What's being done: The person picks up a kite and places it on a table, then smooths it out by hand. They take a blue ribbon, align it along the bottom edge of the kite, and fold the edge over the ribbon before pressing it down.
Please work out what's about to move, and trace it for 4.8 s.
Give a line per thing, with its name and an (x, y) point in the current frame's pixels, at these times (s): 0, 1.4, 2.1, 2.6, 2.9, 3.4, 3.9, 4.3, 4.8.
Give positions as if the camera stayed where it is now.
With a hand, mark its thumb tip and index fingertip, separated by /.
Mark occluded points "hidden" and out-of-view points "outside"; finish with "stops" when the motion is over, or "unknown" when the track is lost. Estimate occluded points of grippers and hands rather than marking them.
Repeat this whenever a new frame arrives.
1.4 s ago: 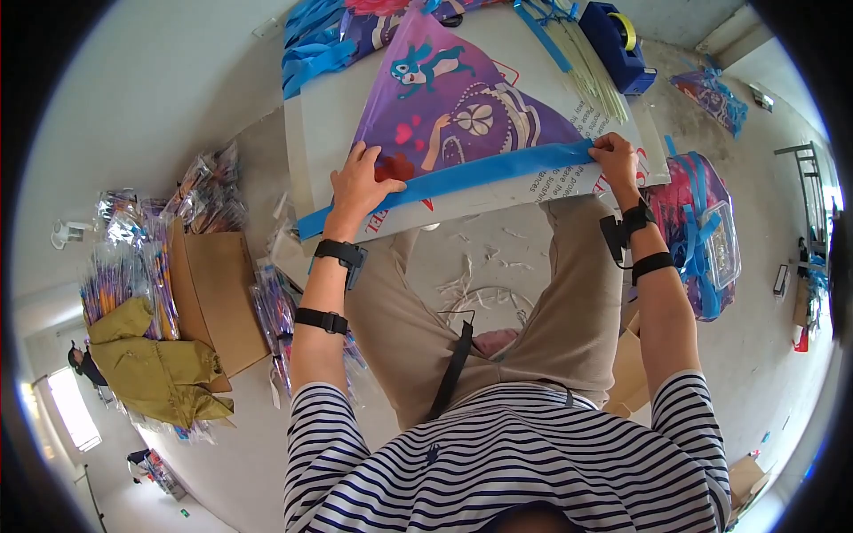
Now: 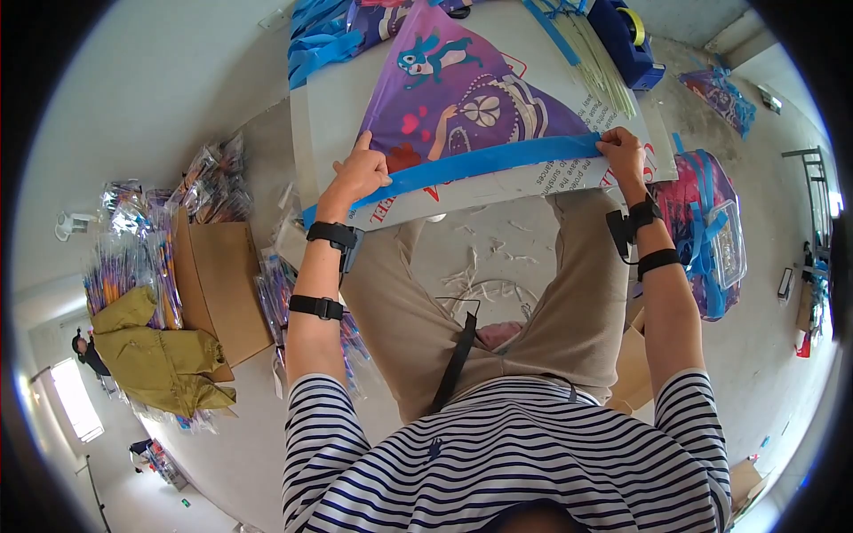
blue ribbon: (460, 167) (466, 165) (463, 166) (446, 170) (432, 176) (432, 176) (461, 169) (477, 166) (457, 168)
left hand: (386, 184)/(380, 179) (382, 177)/(381, 172) (432, 210)/(425, 175) (439, 221)/(425, 175) (432, 222)/(421, 179) (408, 225)/(383, 187) (443, 204)/(428, 181) stops
right hand: (597, 144)/(603, 137) (597, 142)/(603, 137) (596, 142)/(602, 137) (482, 182)/(478, 143) (448, 215)/(439, 170) unknown

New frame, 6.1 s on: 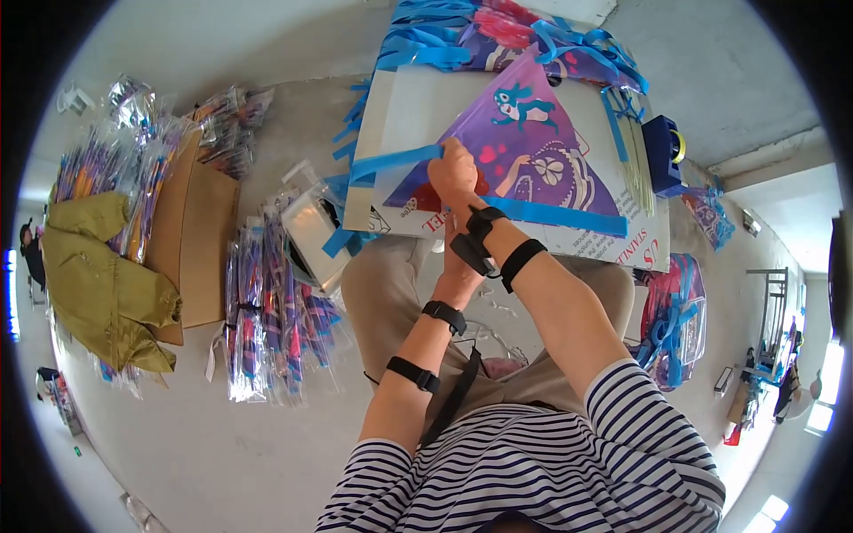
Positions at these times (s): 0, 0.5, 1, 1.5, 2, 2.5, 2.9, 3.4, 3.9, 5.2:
blue ribbon: (429, 153) (475, 135) (565, 181) (572, 207) (562, 210) (548, 203) (550, 210) (549, 214) stops
left hand: (493, 232)/(489, 207) (500, 241)/(495, 209) (502, 244)/(495, 211) (501, 245)/(495, 212) (498, 245)/(492, 212) (500, 245)/(493, 212) (501, 244)/(494, 212) (501, 244)/(491, 216) (500, 244)/(489, 217) (501, 252)/(494, 216)
right hand: (436, 160)/(439, 152) (472, 96)/(470, 96) (622, 156)/(618, 155) (628, 205)/(626, 211) (599, 217)/(593, 200) (600, 202)/(595, 197) (608, 214)/(604, 207) (615, 224)/(612, 216) (620, 226)/(616, 219) (617, 239)/(617, 232)

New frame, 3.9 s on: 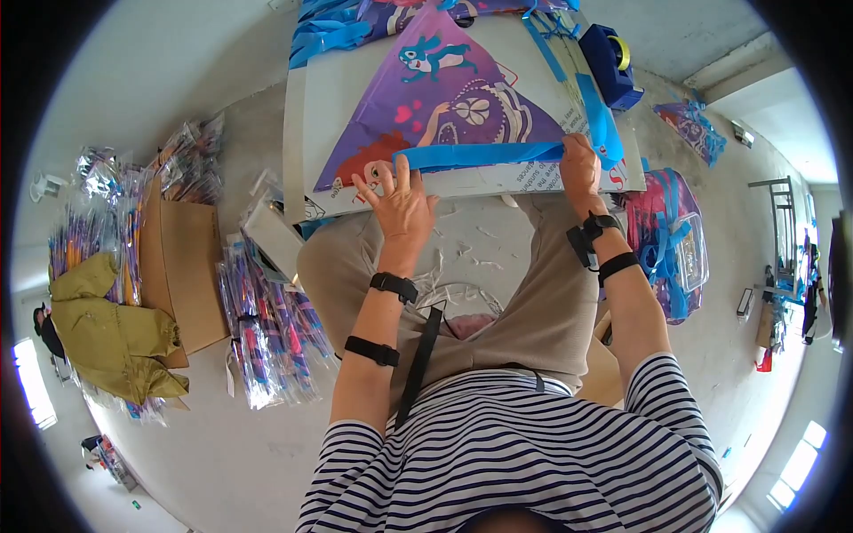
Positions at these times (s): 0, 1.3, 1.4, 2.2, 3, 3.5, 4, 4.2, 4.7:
blue ribbon: (482, 155) (488, 154) (486, 154) (501, 153) (528, 152) (519, 153) stops
left hand: (432, 198)/(412, 174) (436, 206)/(416, 172) (439, 208)/(417, 170) (433, 211)/(419, 167) (465, 171)/(458, 154) (482, 191)/(468, 163) (476, 194)/(468, 163) stops
right hand: (569, 148)/(562, 142) (570, 163)/(568, 156) (570, 166)/(569, 156) (442, 193)/(444, 157) (452, 189)/(449, 160) (541, 177)/(556, 146) (590, 142)/(598, 157) (601, 131)/(601, 137) (633, 149)/(635, 147)

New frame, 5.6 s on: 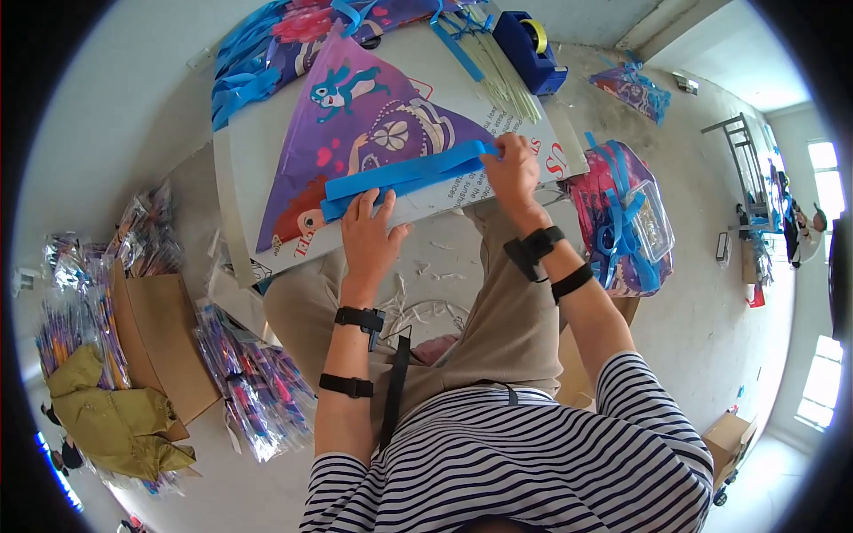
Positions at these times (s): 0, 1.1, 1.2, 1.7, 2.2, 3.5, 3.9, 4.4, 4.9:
left hand: (405, 227)/(391, 194) (408, 227)/(392, 194) (407, 227)/(392, 194) (405, 224)/(391, 194) (377, 214)/(376, 200) (350, 153)/(342, 147) (348, 178)/(342, 171) (351, 201)/(342, 196) (351, 201)/(344, 196)
right hand: (477, 160)/(483, 148) (490, 161)/(486, 161) (492, 161)/(488, 162) (483, 184)/(477, 165) (478, 196)/(469, 167) stops

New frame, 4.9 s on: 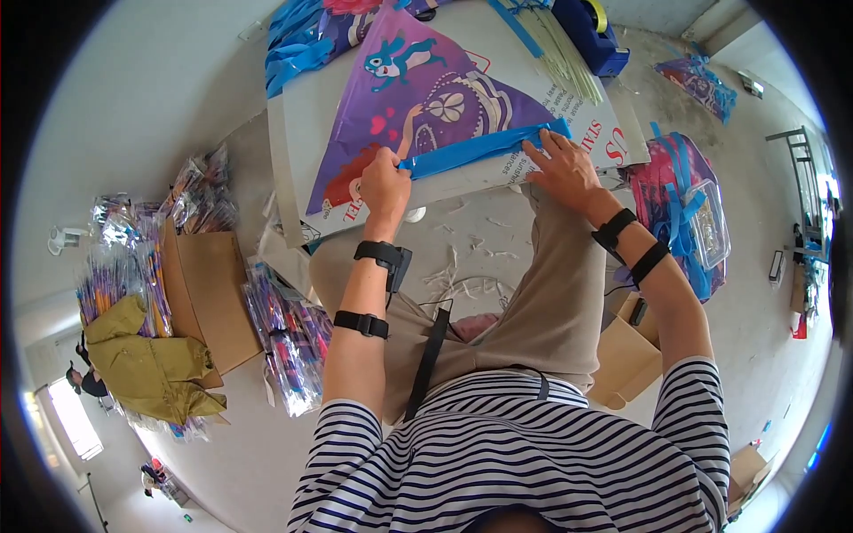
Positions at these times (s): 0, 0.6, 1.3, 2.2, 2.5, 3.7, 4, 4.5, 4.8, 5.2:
thin pale stick: hidden hidden hidden hidden (595, 95) (537, 179) (451, 147) (453, 148) (460, 149) (461, 151)
left hand: (403, 169)/(396, 164) (407, 180)/(413, 175) (415, 186)/(422, 165) (457, 207)/(445, 160) stops
right hand: (534, 175)/(527, 143) (537, 174)/(533, 141) (480, 181)/(493, 133) (601, 96)/(601, 93) (607, 106)/(608, 104) (619, 192)/(613, 187) (512, 138)/(507, 138) (525, 137)/(523, 137) (527, 140)/(526, 140) (528, 142)/(528, 143)

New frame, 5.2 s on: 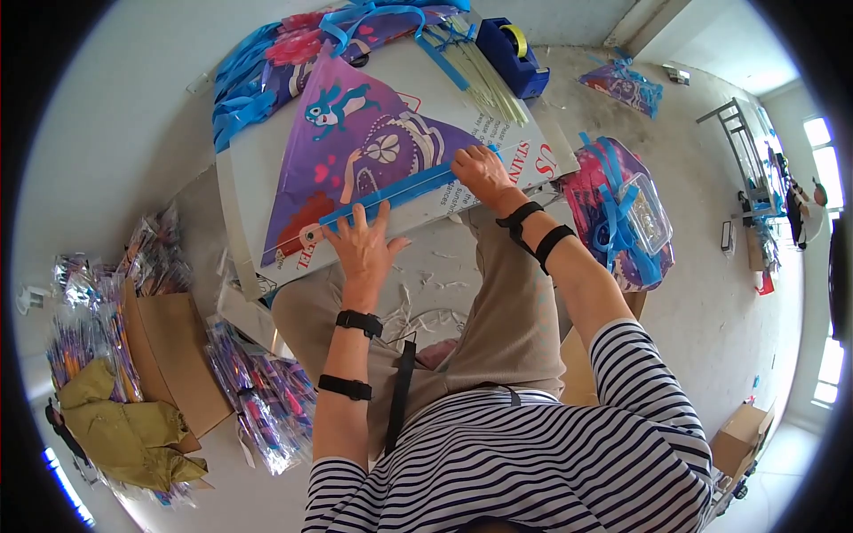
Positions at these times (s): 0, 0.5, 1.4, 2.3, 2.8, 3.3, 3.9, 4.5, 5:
blue ribbon: (413, 187) (402, 191) (396, 194) (401, 192) (408, 189) (412, 188) (414, 186) (420, 183) (423, 183)
thin pale stick: (400, 189) (388, 199) (382, 199) (389, 197) (395, 196) (396, 196) (398, 193) (403, 191) (406, 189)
right hand: (461, 172)/(461, 172) (439, 189)/(431, 182) (425, 186)/(419, 185) (421, 186)/(420, 185) (432, 191)/(430, 189) (436, 198)/(432, 188) (452, 182)/(441, 169) (535, 63)/(536, 67) (544, 81)/(542, 81)

